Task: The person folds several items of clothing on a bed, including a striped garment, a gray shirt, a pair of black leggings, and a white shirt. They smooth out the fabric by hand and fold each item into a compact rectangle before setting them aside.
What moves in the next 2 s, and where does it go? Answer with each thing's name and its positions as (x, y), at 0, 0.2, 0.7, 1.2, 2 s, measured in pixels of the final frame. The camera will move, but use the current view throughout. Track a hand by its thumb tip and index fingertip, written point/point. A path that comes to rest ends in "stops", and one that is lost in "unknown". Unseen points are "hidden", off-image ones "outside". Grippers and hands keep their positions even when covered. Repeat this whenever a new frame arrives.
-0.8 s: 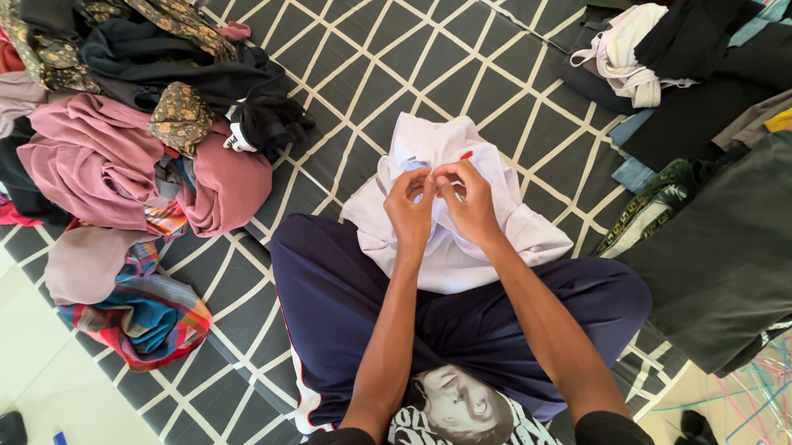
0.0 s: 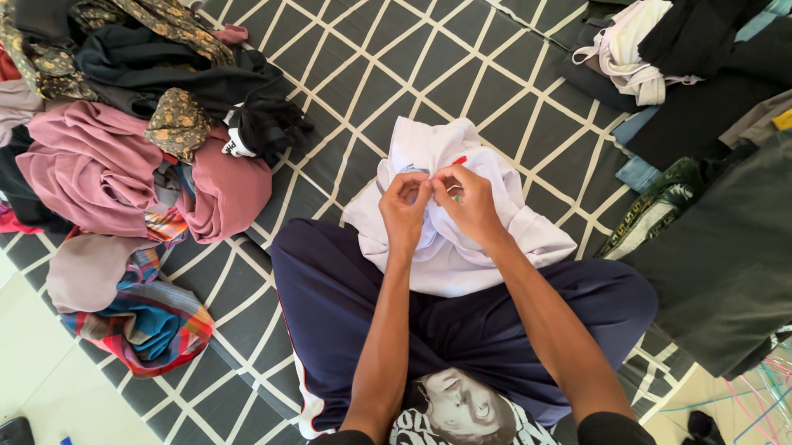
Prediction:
left hand: (428, 182)/(426, 178) (428, 182)/(420, 178) (433, 184)/(421, 182) (434, 200)/(435, 189) (453, 203)/(448, 192)
right hand: (433, 183)/(436, 180) (434, 183)/(438, 180) (442, 175)/(443, 178) (445, 193)/(453, 191) (481, 182)/(481, 171)

